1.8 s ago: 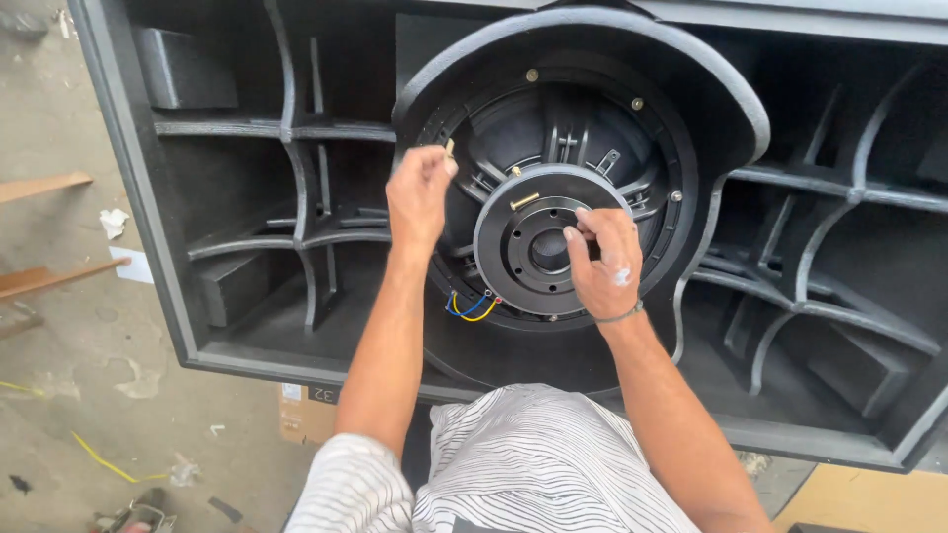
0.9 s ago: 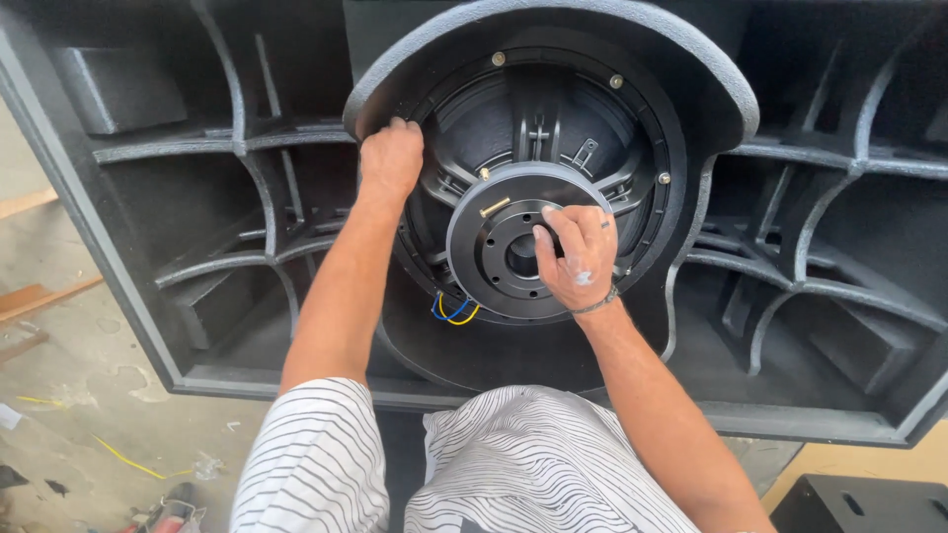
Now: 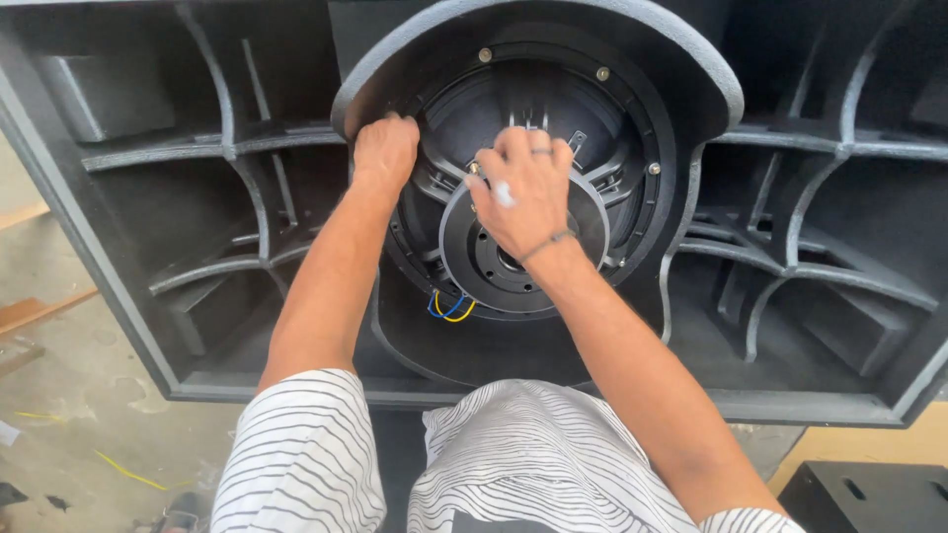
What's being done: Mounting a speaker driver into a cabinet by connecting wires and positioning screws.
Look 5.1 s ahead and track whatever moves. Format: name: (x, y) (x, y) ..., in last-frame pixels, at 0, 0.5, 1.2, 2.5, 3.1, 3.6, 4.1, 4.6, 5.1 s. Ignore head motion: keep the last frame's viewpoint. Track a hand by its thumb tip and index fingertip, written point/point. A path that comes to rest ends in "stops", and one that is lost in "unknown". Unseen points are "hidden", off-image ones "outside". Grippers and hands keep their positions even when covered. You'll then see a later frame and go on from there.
brass screw: (472, 167) (502, 175) (555, 189) (589, 329) (468, 249) (415, 215) hidden hidden hidden
left hand: (401, 136)/(401, 140) (403, 132)/(401, 134) (399, 130)/(400, 134) (578, 330)/(581, 315) (394, 422)/(390, 411) (259, 368)/(258, 360) (254, 367)/(255, 358) (248, 371)/(251, 362) (246, 372)/(250, 360)
right hand: (473, 178)/(483, 163) (478, 175)/(477, 180) (586, 172)/(574, 179) (602, 370)/(604, 357) (405, 403)/(400, 384) (417, 217)/(415, 214) (404, 220)/(400, 223) (395, 225)/(391, 227) (395, 224)/(396, 216)

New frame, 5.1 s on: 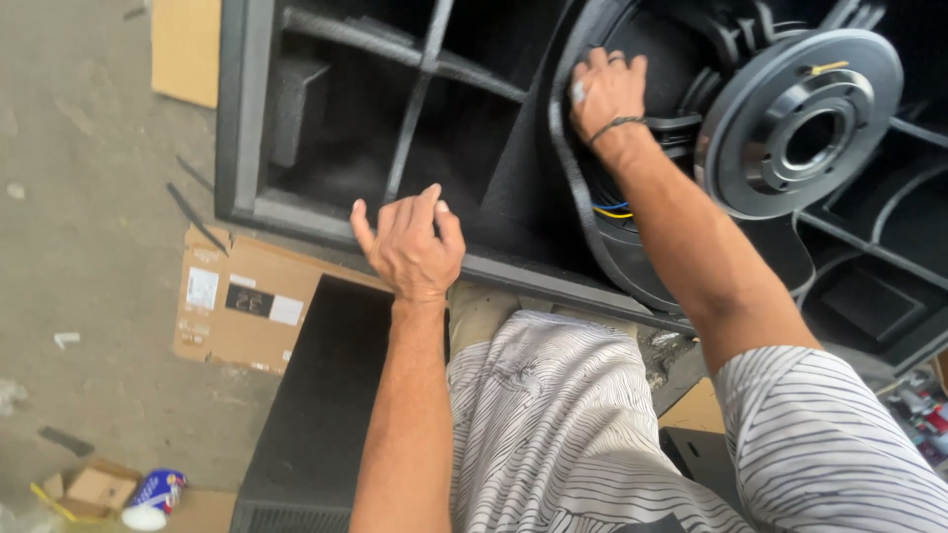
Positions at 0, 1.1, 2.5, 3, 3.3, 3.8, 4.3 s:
brass screw: (828, 67) hidden (801, 392) (816, 374) (720, 347) (631, 324) hidden
left hand: (434, 204)/(437, 190) (454, 201)/(450, 194) (817, 88)/(806, 102) (846, 346)/(842, 333) (736, 356)/(741, 341) (639, 353)/(652, 342) (509, 216)/(493, 214)
right hand: (584, 90)/(583, 81) (767, 72)/(759, 86) (810, 404)/(821, 393) (836, 402)/(848, 388) (746, 376)/(747, 364) (643, 341)/(641, 324) (585, 205)/(579, 197)

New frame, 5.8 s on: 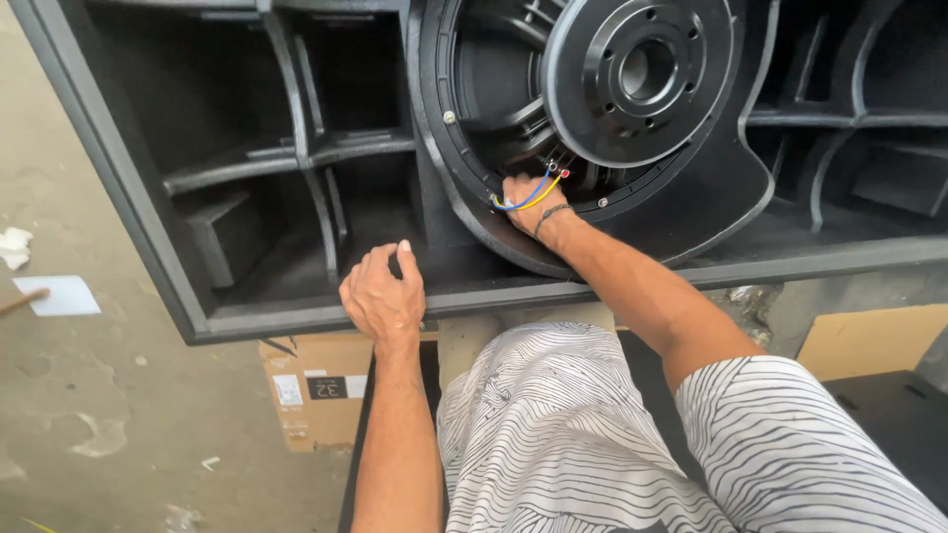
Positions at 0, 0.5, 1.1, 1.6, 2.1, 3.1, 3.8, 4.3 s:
right hand: (512, 199)/(516, 197) (507, 198)/(510, 199) (507, 199)/(510, 199) (527, 234)/(533, 235) outside outside outside (451, 116)/(450, 112)

